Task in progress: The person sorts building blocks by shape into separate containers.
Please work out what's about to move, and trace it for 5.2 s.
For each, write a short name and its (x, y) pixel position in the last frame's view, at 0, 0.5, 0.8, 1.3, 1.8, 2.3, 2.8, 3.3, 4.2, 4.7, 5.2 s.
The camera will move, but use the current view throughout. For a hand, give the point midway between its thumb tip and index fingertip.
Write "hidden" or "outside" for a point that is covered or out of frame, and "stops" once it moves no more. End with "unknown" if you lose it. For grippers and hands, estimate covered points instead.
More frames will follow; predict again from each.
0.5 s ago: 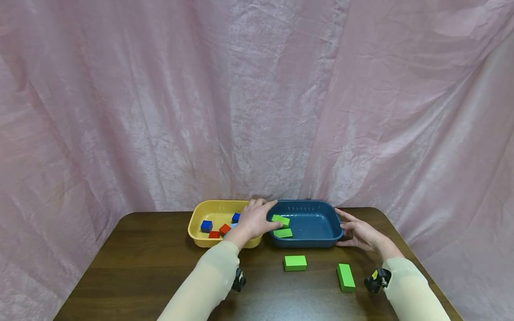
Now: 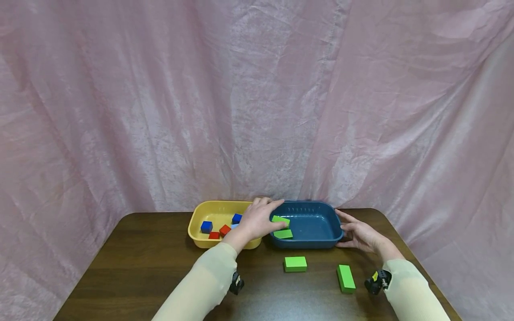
green rectangular block: (296, 264) (296, 264) (296, 264) (296, 264) (296, 264) (296, 264) (296, 264) (296, 263) (303, 267) (305, 258) (302, 243)
left hand: (284, 211) (291, 214) (297, 223) (296, 241) (288, 259) (286, 262) (287, 263) (288, 264) (296, 267) (298, 259) (295, 244)

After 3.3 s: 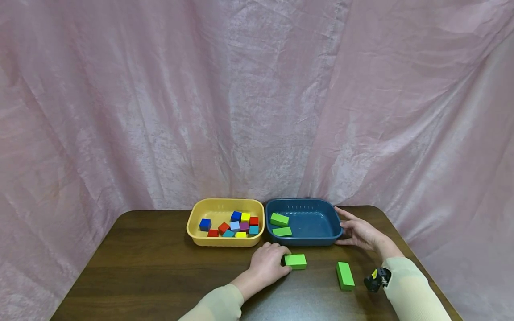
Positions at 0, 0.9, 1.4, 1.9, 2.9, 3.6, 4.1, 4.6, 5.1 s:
green rectangular block: (296, 261) (303, 265) (304, 257) (301, 241) (295, 221) (290, 221) (292, 225) (306, 233) (306, 233)
left hand: (287, 262) (295, 265) (297, 257) (295, 242) (287, 222) (283, 220) (286, 220) (286, 218) (289, 217)

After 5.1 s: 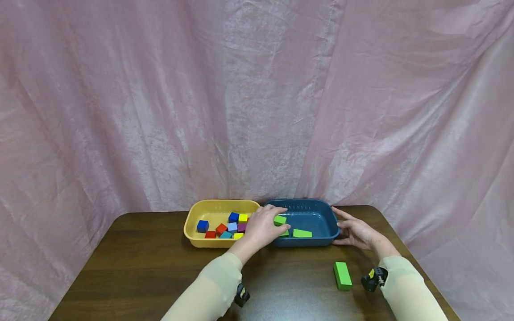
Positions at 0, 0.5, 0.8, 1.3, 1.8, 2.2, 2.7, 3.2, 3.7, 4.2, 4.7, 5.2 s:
left hand: (286, 217) (293, 218) (300, 222) (316, 236) (323, 251) (326, 264) (331, 269) (336, 272) stops

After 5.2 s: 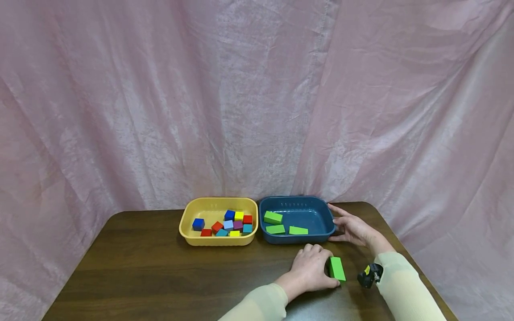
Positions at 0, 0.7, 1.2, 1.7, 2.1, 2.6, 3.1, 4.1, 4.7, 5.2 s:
green rectangular block: (337, 269) (330, 265) (327, 257) (321, 247) (319, 243) (312, 234) (303, 221) (283, 207) (287, 211) (287, 216)
left hand: (333, 269) (326, 265) (322, 256) (317, 245) (315, 240) (308, 233) (298, 220) (279, 206) (283, 210) unknown

